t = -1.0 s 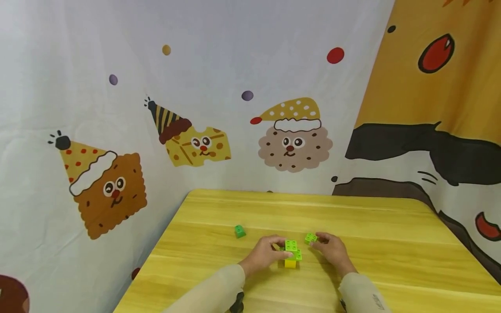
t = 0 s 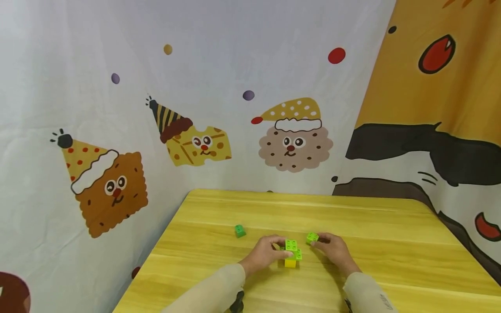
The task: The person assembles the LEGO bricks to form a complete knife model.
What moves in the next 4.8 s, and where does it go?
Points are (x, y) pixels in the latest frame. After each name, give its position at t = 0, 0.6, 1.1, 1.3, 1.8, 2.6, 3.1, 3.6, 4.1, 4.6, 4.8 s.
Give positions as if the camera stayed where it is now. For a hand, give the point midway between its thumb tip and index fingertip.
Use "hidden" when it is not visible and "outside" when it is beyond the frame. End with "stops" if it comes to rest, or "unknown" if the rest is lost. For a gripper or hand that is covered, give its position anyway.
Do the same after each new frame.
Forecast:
lime green square LEGO brick: (312, 237) (311, 237) (305, 231) (300, 232) (294, 237) (291, 241) stops
right hand: (317, 241) (316, 239) (308, 233) (302, 233) (295, 239) (292, 245) stops

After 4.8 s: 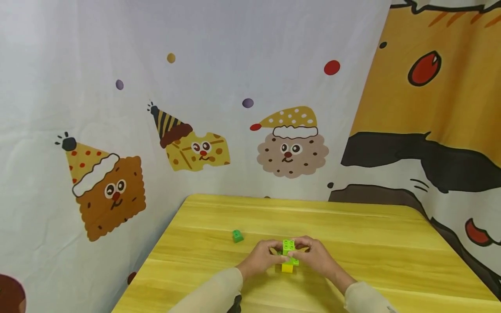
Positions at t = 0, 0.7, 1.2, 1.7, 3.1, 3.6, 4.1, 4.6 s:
left hand: (291, 256) (291, 255) (291, 256) (290, 255) (239, 228) (232, 231) (234, 237) (238, 231)
right hand: (290, 247) (299, 255) (297, 260) stops

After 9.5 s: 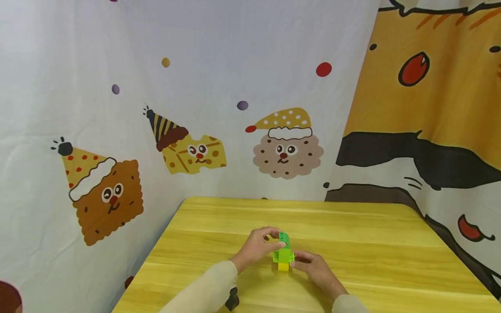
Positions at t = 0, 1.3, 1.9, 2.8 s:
lime green square LEGO brick: (284, 250) (284, 250) (285, 243) (283, 234)
dark green sloped LEGO brick: (284, 240) (284, 240) (284, 231) (282, 223)
left hand: (286, 240) (283, 240) (284, 232) (282, 227)
right hand: (293, 259) (292, 259) (289, 255) (288, 250)

